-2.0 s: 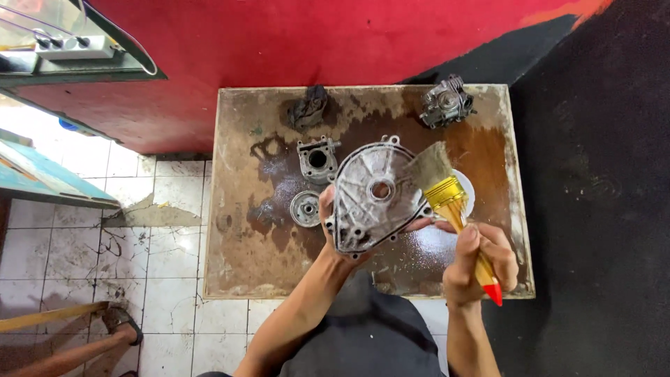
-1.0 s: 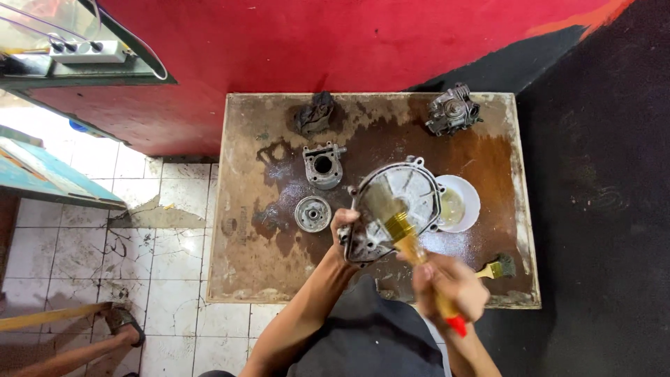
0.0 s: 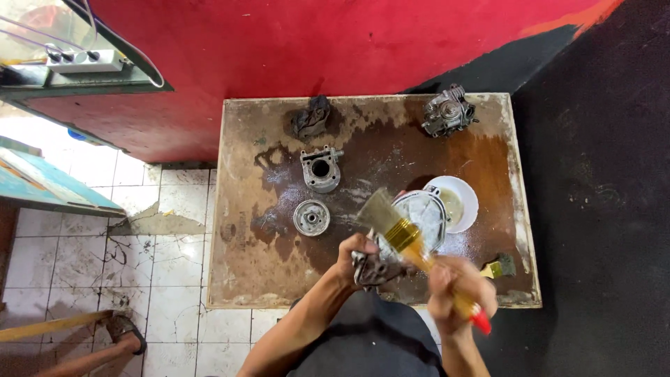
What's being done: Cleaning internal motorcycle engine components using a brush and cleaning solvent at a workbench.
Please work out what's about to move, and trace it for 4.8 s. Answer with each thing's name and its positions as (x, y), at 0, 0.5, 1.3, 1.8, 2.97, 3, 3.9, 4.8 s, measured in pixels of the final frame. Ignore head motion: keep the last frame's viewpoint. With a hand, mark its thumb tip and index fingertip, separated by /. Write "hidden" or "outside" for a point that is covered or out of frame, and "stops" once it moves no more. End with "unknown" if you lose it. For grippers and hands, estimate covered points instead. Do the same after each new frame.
silver engine crankcase cover: (402, 235) (382, 214) (363, 205) (363, 194) (379, 194) (381, 193) (385, 180) (366, 170)
large paintbrush with red-tipped handle: (419, 257) (403, 258) (451, 232) (454, 231) (418, 243) (401, 259) (389, 268) (418, 258)
left hand: (372, 246)/(407, 233) (347, 227)/(395, 220) (328, 194)/(363, 190) (329, 185)/(364, 181) (336, 194)/(377, 183) (335, 192)/(375, 178) (338, 169)/(391, 156) (320, 176)/(358, 157)
right hand: (447, 253)/(451, 262) (427, 262)/(434, 274) (471, 239)/(469, 250) (462, 247)/(463, 255) (431, 249)/(426, 251) (425, 254)/(418, 252) (410, 259)/(418, 273) (423, 271)/(428, 284)

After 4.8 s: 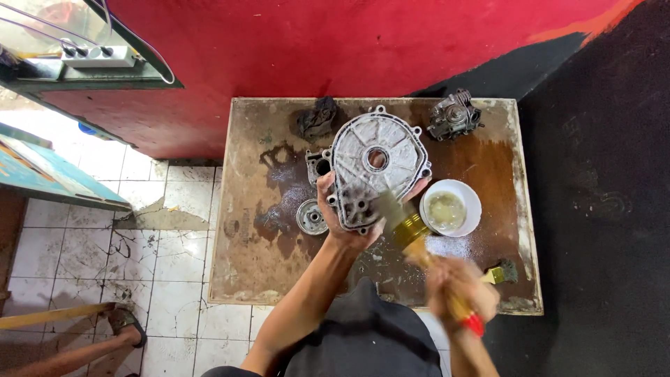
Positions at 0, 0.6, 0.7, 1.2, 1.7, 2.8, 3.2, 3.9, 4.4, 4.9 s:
silver engine crankcase cover: (375, 168) (378, 169) (377, 169) (384, 178) (394, 190) (349, 191) (384, 193) (392, 210) stops
large paintbrush with red-tipped handle: (423, 258) (431, 248) (441, 234) (445, 230) (402, 254) (438, 199) (478, 212) (445, 214) (409, 247) (409, 243)
left hand: (329, 172)/(368, 154) (332, 175)/(376, 154) (330, 171)/(374, 149) (337, 175)/(383, 164) (349, 189)/(375, 187) (314, 186)/(344, 162) (348, 182)/(383, 166) (357, 204)/(395, 192) (348, 197)/(391, 194) (351, 196)/(393, 191)
right hand: (428, 270)/(432, 284) (432, 255)/(428, 266) (463, 238)/(449, 242) (449, 244)/(446, 256) (419, 253)/(425, 263) (442, 193)/(443, 201) (492, 219)/(483, 217) (452, 228)/(449, 237) (431, 244)/(430, 254) (429, 240)/(432, 253)

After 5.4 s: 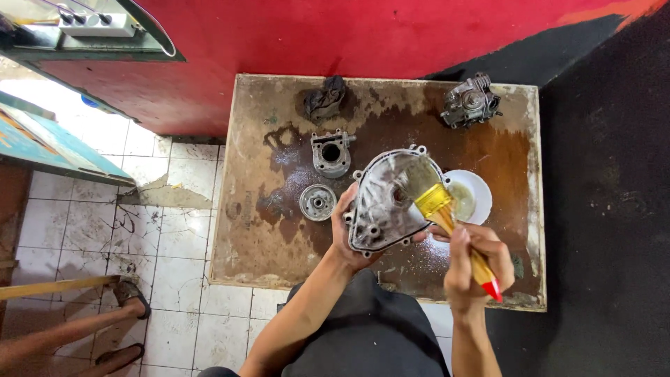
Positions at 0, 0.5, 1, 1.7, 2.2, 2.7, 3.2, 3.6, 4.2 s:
silver engine crankcase cover: (394, 200) (390, 191) (386, 182) (386, 176) (385, 179) (403, 188) (400, 193) (401, 193) (397, 188)
large paintbrush with red-tipped handle: (447, 222) (418, 256) (413, 265) (438, 247) (402, 257) (440, 216) (454, 208) (442, 216) (448, 214)
left hand: (351, 184)/(397, 176) (344, 177)/(398, 164) (340, 170)/(396, 155) (334, 170)/(390, 150) (340, 177)/(389, 158) (356, 174)/(403, 166) (354, 178)/(401, 176) (356, 178)/(403, 174) (351, 171)/(397, 165)
right hand: (454, 238)/(451, 250) (435, 254)/(439, 265) (439, 264)/(439, 279) (451, 251)/(455, 269) (428, 260)/(430, 271) (458, 223)/(453, 237) (466, 218)/(459, 233) (457, 230)/(454, 243) (464, 231)/(462, 246)

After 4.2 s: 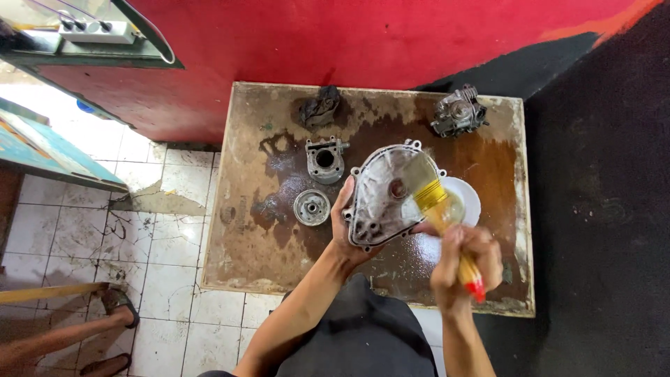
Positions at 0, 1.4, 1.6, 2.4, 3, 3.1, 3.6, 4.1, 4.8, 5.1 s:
silver engine crankcase cover: (392, 195) (381, 185) (386, 185) (388, 178) (391, 191) (393, 194) (393, 196) (389, 199) stops
large paintbrush with red-tipped handle: (441, 219) (448, 236) (415, 265) (416, 259) (452, 208) (400, 242) (430, 205) (425, 211) (438, 201) (439, 199)
left hand: (347, 178)/(391, 172) (335, 172)/(380, 163) (342, 174)/(385, 157) (342, 169)/(381, 159) (350, 185)/(386, 177) (352, 181)/(397, 179) (349, 188)/(395, 179) (344, 183)/(396, 184) (344, 186)/(394, 181) (348, 182)/(399, 176)
right hand: (456, 234)/(455, 250) (452, 244)/(453, 260) (445, 266)/(444, 278) (437, 259)/(440, 270) (452, 226)/(450, 239) (426, 242)/(427, 253) (437, 219)/(438, 224) (430, 226)/(431, 236) (439, 214)/(440, 223) (443, 214)/(443, 229)

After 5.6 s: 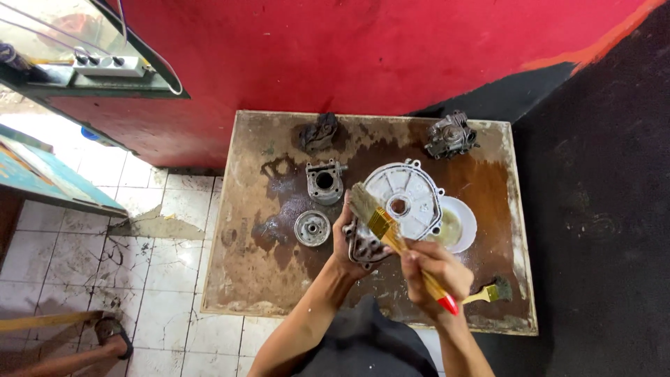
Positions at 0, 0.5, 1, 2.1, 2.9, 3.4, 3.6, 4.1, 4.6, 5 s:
large paintbrush with red-tipped handle: (398, 244) (429, 216) (397, 251) (421, 232) (422, 238) (397, 257) (441, 219) (415, 238) (403, 254) (399, 256)
left hand: (344, 193)/(398, 194) (338, 194)/(391, 189) (338, 193)/(384, 194) (347, 194)/(392, 205) (346, 191)/(383, 207) (347, 199)/(383, 206) (349, 195)/(394, 204) (343, 196)/(388, 200) (347, 212)/(381, 211) (342, 205)/(371, 179)
right hand: (423, 244)/(428, 255) (438, 228)/(438, 236) (413, 251)/(413, 258) (434, 242)/(437, 247) (419, 243)/(423, 246) (419, 253)/(423, 259) (444, 235)/(447, 246) (427, 244)/(432, 249) (428, 255)/(429, 265) (422, 262)/(420, 262)

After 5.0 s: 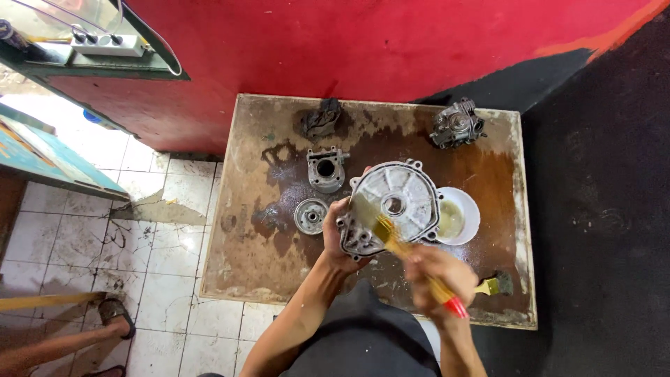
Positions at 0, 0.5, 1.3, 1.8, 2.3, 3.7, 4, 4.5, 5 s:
silver engine crankcase cover: (388, 208) (382, 208) (374, 201) (385, 192) (378, 196) (406, 177) (399, 176) (404, 188) (410, 195)
large paintbrush with red-tipped handle: (403, 250) (433, 237) (427, 253) (417, 264) (412, 266) (438, 256) (443, 244) (471, 217) (417, 246)
left hand: (347, 197)/(377, 171) (342, 204)/(379, 185) (333, 193)/(357, 166) (341, 187)/(385, 172) (338, 190)/(368, 177) (360, 177)/(389, 175) (354, 183)/(389, 169) (364, 190)/(397, 181) (364, 194)/(397, 191)
right hand: (426, 258)/(424, 258) (442, 251)/(443, 257) (436, 259)/(439, 271) (441, 267)/(444, 277) (435, 269)/(438, 279) (446, 265)/(449, 279) (452, 253)/(452, 260) (472, 231)/(470, 242) (438, 247)/(441, 253)

